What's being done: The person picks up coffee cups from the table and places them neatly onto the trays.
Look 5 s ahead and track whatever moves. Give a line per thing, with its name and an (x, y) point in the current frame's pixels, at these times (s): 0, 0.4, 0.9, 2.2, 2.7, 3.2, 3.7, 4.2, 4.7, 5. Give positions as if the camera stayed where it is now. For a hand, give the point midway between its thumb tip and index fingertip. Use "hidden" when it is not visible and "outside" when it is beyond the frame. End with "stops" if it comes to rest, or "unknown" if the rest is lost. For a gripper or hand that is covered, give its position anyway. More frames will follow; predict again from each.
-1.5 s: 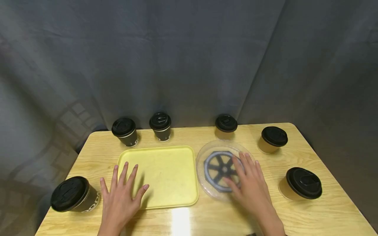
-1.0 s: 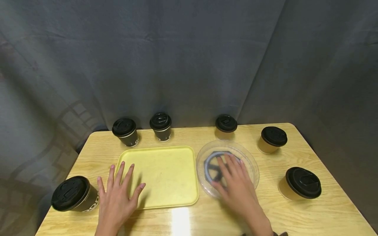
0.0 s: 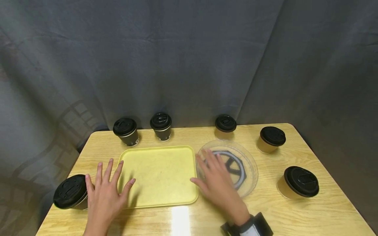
right hand: (195, 168) (189, 167) (186, 169) (176, 180) (173, 184) (173, 189) (174, 194) (175, 199) stops

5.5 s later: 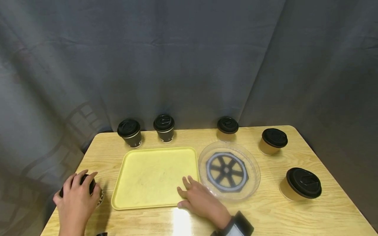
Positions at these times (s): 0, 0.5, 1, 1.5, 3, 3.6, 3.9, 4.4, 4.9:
black lidded coffee cup: (81, 191) (80, 191) (81, 185) (89, 176) (115, 158) (128, 156) (132, 156) (136, 157) (136, 157)
left hand: (95, 183) (93, 181) (95, 177) (102, 168) (127, 151) (140, 150) (144, 150) (148, 151) (148, 150)

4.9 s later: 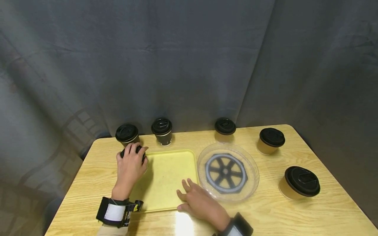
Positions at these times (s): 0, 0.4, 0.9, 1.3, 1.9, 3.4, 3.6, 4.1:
left hand: (147, 153) (147, 153) (144, 144) (137, 138) (132, 134) stops

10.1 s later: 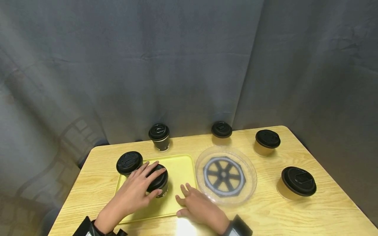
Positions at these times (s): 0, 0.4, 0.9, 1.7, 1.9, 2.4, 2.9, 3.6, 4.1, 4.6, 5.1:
left hand: (165, 181) (154, 181) (133, 190) (139, 208) stops
right hand: (177, 210) (177, 210) (177, 209) (177, 209) (177, 209) (177, 208) (177, 208) (177, 208) (177, 208) (177, 201) (173, 159)

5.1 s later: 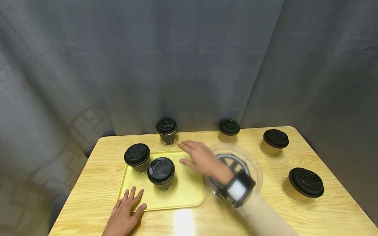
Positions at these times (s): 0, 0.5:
right hand: (180, 154) (167, 134)

